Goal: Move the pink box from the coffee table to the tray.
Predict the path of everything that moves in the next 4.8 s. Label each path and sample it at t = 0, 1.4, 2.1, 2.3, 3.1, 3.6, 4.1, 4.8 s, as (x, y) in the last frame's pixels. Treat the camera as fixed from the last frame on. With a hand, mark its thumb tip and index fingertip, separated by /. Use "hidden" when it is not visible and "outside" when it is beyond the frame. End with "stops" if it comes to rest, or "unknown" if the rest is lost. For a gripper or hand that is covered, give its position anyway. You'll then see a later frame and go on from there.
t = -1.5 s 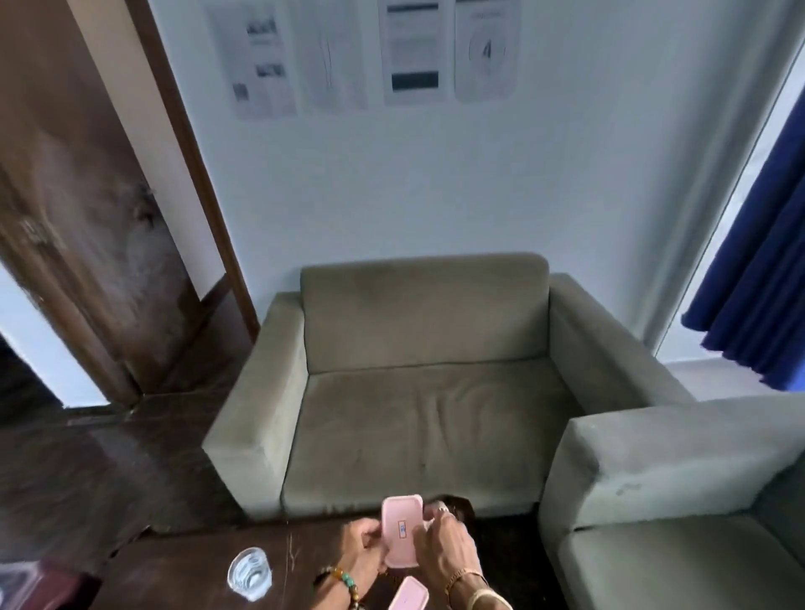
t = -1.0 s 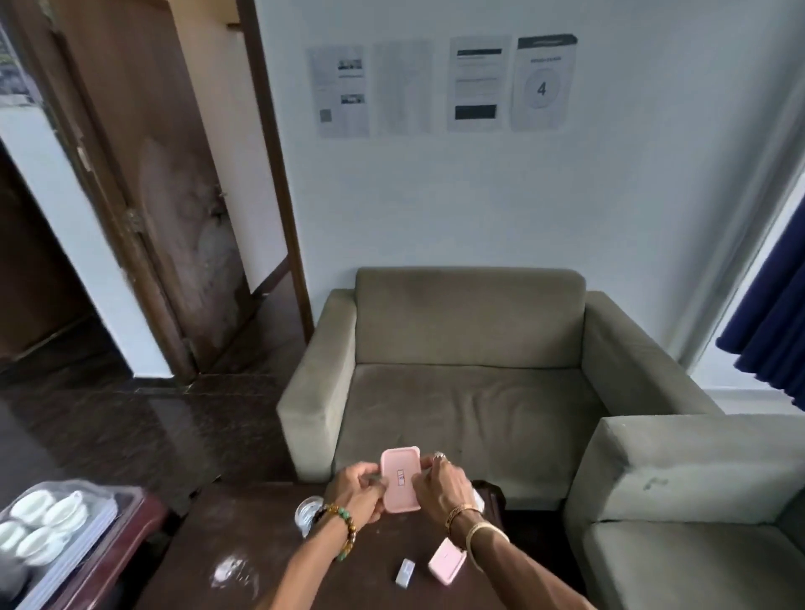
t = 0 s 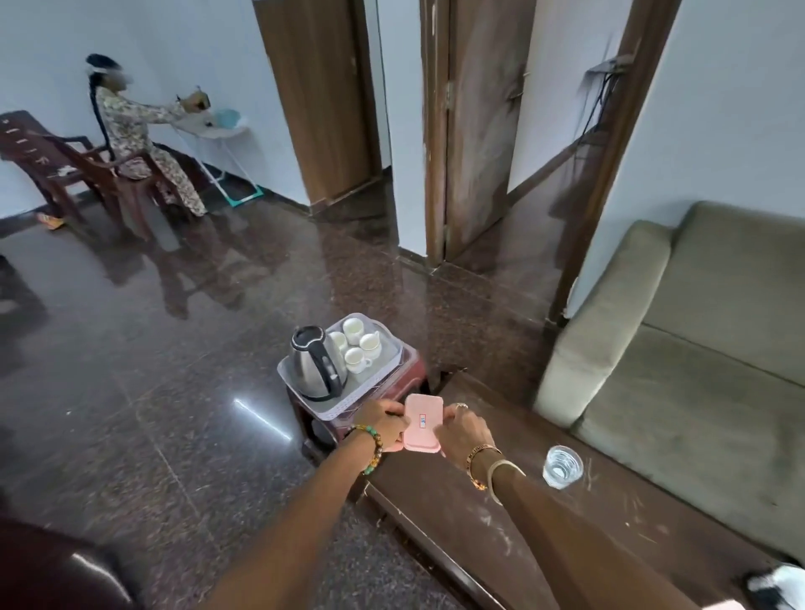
pink lidded box: (423, 423) (355, 340) (377, 332) (383, 337) (383, 347) (386, 347) (374, 340) (350, 325)
left hand: (407, 425)/(409, 415) (352, 347)/(359, 337) (371, 338)/(379, 331) (376, 342)/(385, 336) (377, 349)/(385, 342) (379, 354)/(388, 339) (394, 327)/(403, 322) (486, 397)/(506, 378)
right hand: (445, 431)/(435, 426) (368, 362)/(375, 351) (382, 350)/(390, 345) (383, 355)/(390, 352) (388, 360)/(391, 364) (390, 358)/(394, 365) (397, 336)/(418, 329) (491, 459)/(556, 466)

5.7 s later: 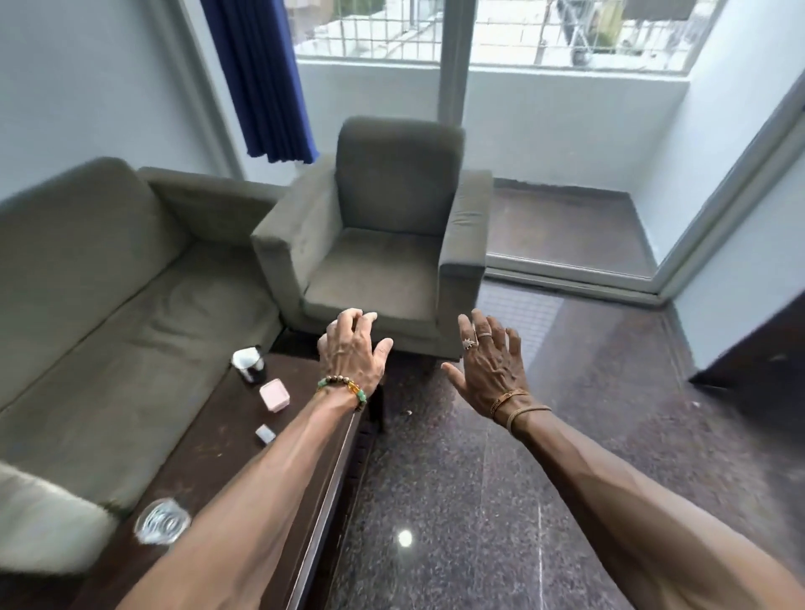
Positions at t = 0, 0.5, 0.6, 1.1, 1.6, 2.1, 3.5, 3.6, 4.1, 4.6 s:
pink lidded box: (274, 395) (274, 395) (274, 395) (274, 395) (274, 395) (274, 395) (185, 398) (150, 409) outside outside
left hand: (388, 342)/(371, 315) (418, 290)/(405, 268) (414, 287)/(401, 267) (326, 270)/(310, 258) (263, 297)/(248, 292) (235, 358)/(221, 360) (184, 404)/(182, 406) (150, 414)/(147, 417) outside outside
right hand: (447, 363)/(465, 317) (464, 303)/(485, 264) (457, 296)/(475, 258) (371, 258)/(376, 224) (299, 290)/(297, 259) (260, 345)/(251, 324) (191, 376)/(195, 377) (162, 385)/(169, 389) outside outside

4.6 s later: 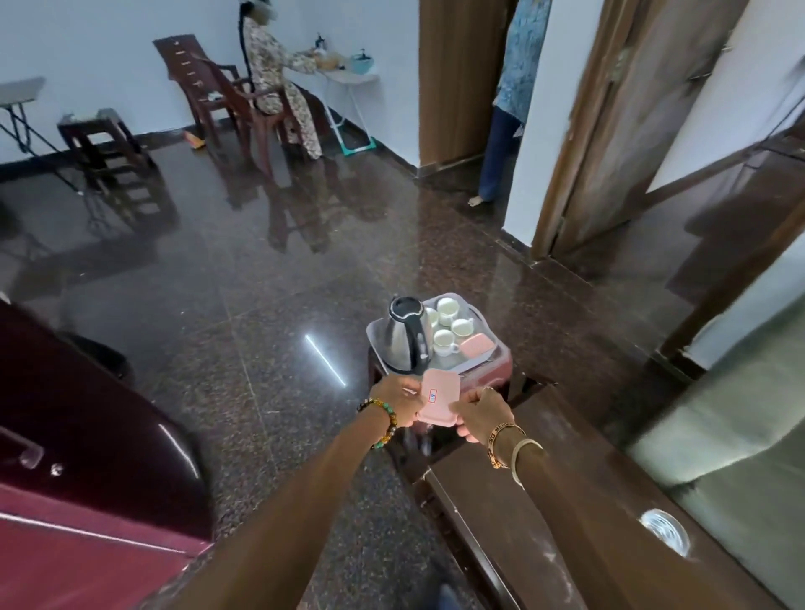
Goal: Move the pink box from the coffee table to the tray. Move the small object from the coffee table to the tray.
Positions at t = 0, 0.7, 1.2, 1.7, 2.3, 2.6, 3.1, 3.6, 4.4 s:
pink lidded box: (438, 396) (438, 318) (465, 300) (473, 341) (478, 350) (478, 351) (478, 351) (478, 351) hidden
left hand: (423, 400)/(426, 390) (426, 315)/(428, 313) (447, 289)/(453, 289) (461, 329)/(467, 327) (465, 335)/(475, 333) (466, 336)/(473, 335) (474, 312)/(476, 309) (542, 281)/(558, 255) (713, 562)/(803, 543)
right hand: (452, 407)/(460, 409) (447, 324)/(451, 322) (464, 303)/(468, 303) (473, 344)/(476, 342) (480, 352)/(484, 352) (480, 351)/(485, 351) (493, 339)/(502, 341) (550, 293)/(599, 288) outside

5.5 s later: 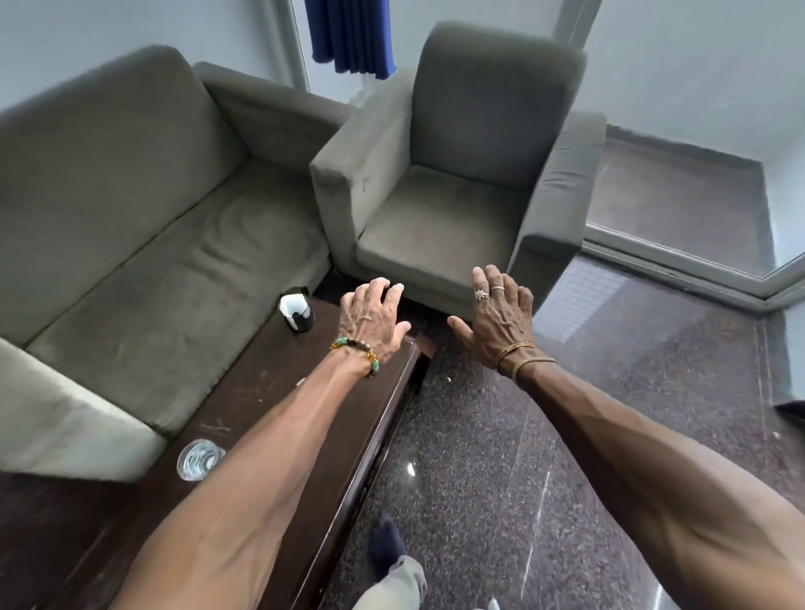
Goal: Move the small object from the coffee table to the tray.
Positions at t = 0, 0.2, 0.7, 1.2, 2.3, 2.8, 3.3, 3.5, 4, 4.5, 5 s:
small pale gray rectangular object: (301, 382) (301, 382) (301, 382) (301, 382) (301, 382) (308, 384) (250, 358) (238, 374) outside outside outside
left hand: (407, 325)/(395, 284) (404, 289)/(394, 250) (390, 262)/(380, 231) (354, 247)/(339, 227) (310, 390)/(293, 394) (316, 384)/(306, 387) (264, 361)/(244, 361) (241, 380)/(233, 373) outside outside outside
right hand: (452, 318)/(481, 271) (449, 283)/(479, 238) (433, 246)/(454, 203) (386, 221)/(390, 187) (319, 367)/(311, 360) (312, 378)/(303, 378) (256, 349)/(246, 348) (242, 363)/(231, 365) (190, 587)/(168, 607) outside outside

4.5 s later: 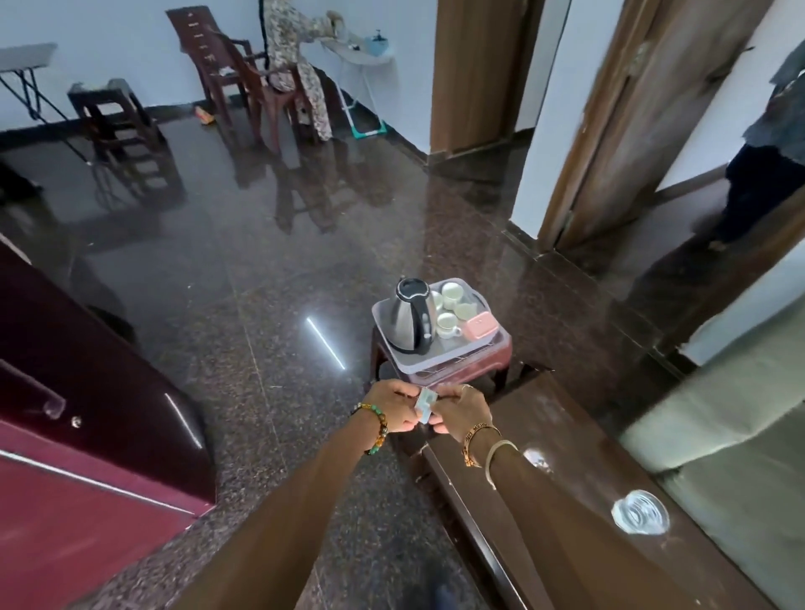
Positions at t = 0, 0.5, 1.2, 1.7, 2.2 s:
small pale gray rectangular object: (425, 404) (407, 343) (456, 296) (478, 313) (478, 318)
left hand: (416, 426)/(419, 402) (397, 348)/(399, 341) (450, 302)/(455, 295) (476, 320)/(478, 315) (469, 322)/(476, 318)
right hand: (435, 409)/(434, 397) (415, 346)/(409, 340) (461, 301)/(459, 294) (477, 317)/(480, 314) (483, 321)/(487, 318)

